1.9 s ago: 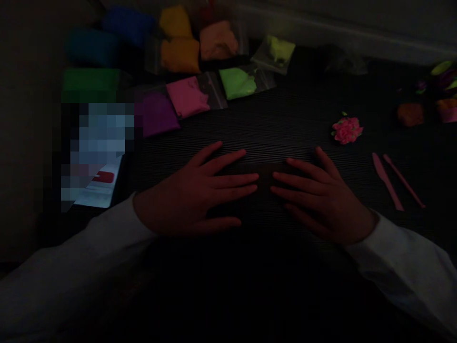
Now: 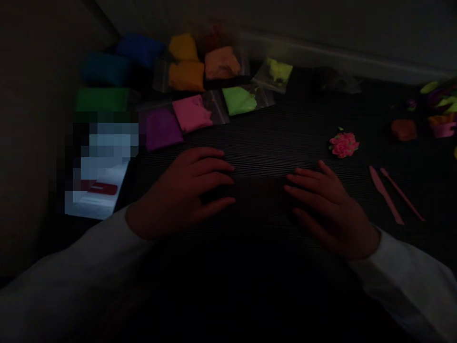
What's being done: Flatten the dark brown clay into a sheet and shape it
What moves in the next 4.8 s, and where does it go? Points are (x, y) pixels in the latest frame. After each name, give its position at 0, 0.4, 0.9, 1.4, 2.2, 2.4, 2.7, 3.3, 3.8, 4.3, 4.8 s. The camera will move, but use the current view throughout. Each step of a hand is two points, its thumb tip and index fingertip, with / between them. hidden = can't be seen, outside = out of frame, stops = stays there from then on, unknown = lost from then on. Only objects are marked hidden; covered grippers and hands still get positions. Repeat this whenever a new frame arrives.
dark brown clay sheet: (258, 194) (258, 194) (258, 194) (274, 184) hidden (307, 197) (290, 199) (286, 194) (288, 196) (288, 194) (283, 193)
left hand: (228, 202)/(234, 185) (228, 191)/(231, 156) (237, 179)/(231, 159) (232, 174)/(218, 151) unknown
right hand: (299, 212)/(285, 190) (357, 188)/(366, 161) (382, 170)/(386, 148) (393, 163)/(393, 143) (378, 163)/(366, 146) (362, 163)/(341, 149) (312, 153)/(292, 153) (297, 148)/(289, 147) (300, 146)/(291, 151) stops

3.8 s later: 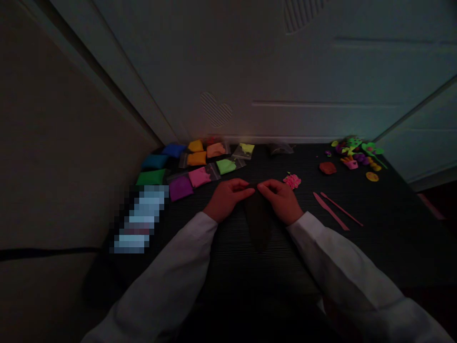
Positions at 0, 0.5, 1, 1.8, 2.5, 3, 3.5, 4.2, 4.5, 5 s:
left hand: (255, 191)/(251, 191) (256, 191)/(254, 191) (256, 191)/(253, 187) (254, 187)/(253, 188) (256, 190)/(256, 181) (259, 199)/(258, 196) (262, 200)/(260, 199) stops
right hand: (258, 187)/(257, 190) (258, 187)/(258, 190) (258, 188)/(257, 189) (259, 186)/(257, 187) (264, 183)/(263, 181) (265, 182)/(262, 184) (266, 181)/(261, 180) (266, 181)/(261, 185) (264, 183)/(259, 187) (268, 181)/(267, 183)

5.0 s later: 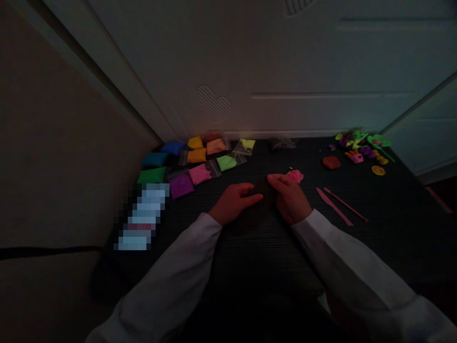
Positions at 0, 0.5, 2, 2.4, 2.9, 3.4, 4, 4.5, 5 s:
dark brown clay sheet: (255, 208) (256, 206) (264, 190) (262, 190) (261, 186) (250, 181) (251, 205) stops
left hand: (264, 197)/(262, 197) (263, 195)/(261, 195) (253, 197)/(252, 194) (250, 195)/(249, 190) (244, 194)/(242, 187) (227, 172)/(224, 166) (239, 181)/(237, 167) (251, 185)/(249, 173) (253, 185)/(251, 183)
right hand: (269, 177)/(268, 179) (273, 173)/(268, 179) (284, 169)/(283, 167) (281, 172)/(280, 172) (285, 170)/(286, 168) (274, 180)/(275, 172) (258, 205)/(252, 202) (255, 207)/(252, 206) (256, 204)/(259, 209)

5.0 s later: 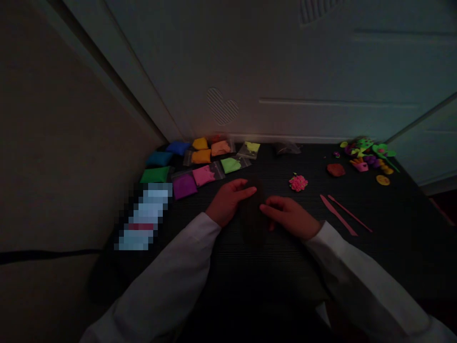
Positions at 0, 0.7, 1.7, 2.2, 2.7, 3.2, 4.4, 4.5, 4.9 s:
dark brown clay sheet: (253, 212) (255, 219) (256, 220) (257, 214) (258, 216) (263, 211) (267, 204) (268, 203) (271, 200)
left hand: (258, 190)/(256, 187) (261, 193)/(259, 191) (258, 189)/(259, 189) (263, 195)/(263, 189) (265, 201)/(264, 185) (266, 202)/(262, 207) (266, 206)/(265, 207) (266, 208)/(266, 205) (267, 210)/(266, 209)
right hand: (260, 209)/(263, 214) (265, 195)/(266, 195) (264, 195)/(265, 196) (268, 190)/(268, 190) (270, 190)/(273, 195) (272, 191)/(268, 187) (276, 188)/(274, 182) (278, 187)/(275, 181) (281, 185)/(278, 179)

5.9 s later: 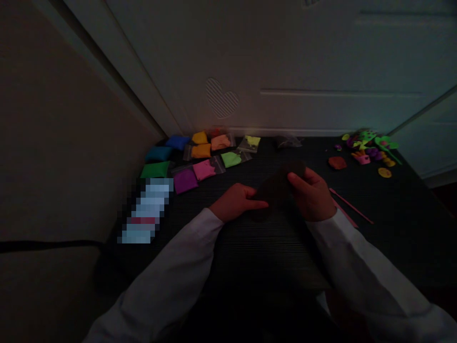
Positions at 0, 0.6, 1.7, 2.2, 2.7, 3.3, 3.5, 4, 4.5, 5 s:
dark brown clay sheet: (276, 188) (279, 185) (286, 182) (286, 174) (255, 174) (248, 204) (253, 208) stops
left hand: (269, 206)/(266, 208) (268, 208)/(267, 208) (269, 208)/(267, 210) (259, 193)/(257, 194) (229, 164)/(228, 158) (227, 210)/(226, 190) (252, 225)/(250, 201) (249, 228)/(240, 199) (242, 227)/(228, 199) (271, 226)/(268, 203)
right hand: (289, 175)/(287, 169) (295, 172)/(294, 165) (307, 166)/(305, 157) (311, 163)/(308, 156) (277, 184)/(279, 171) (269, 207)/(269, 185) (256, 235)/(255, 203) (258, 236)/(261, 201) (261, 237)/(268, 200) (278, 229)/(281, 202)

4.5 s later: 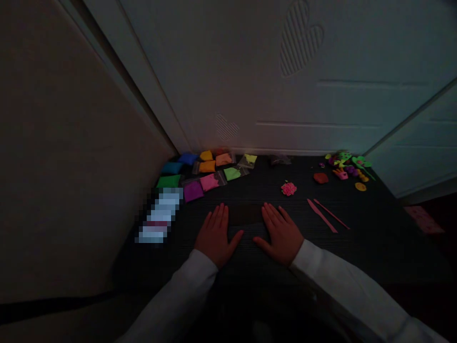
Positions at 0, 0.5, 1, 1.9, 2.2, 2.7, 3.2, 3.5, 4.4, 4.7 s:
left hand: (241, 232)/(229, 208) (264, 230)/(262, 211) (274, 236)/(263, 210) (281, 233)/(265, 209) (281, 233)/(266, 209) (282, 234)/(268, 210) (282, 234)/(272, 211) (283, 235)/(274, 211) (281, 232)/(263, 210) (274, 232)/(259, 209)
right hand: (256, 240)/(262, 209) (270, 234)/(273, 210) (281, 230)/(283, 208) (288, 232)/(289, 205) (289, 232)/(289, 204) (289, 231)/(289, 204) (289, 230)/(290, 203) (289, 230)/(290, 203) (289, 227)/(291, 203) (288, 226)/(288, 204)

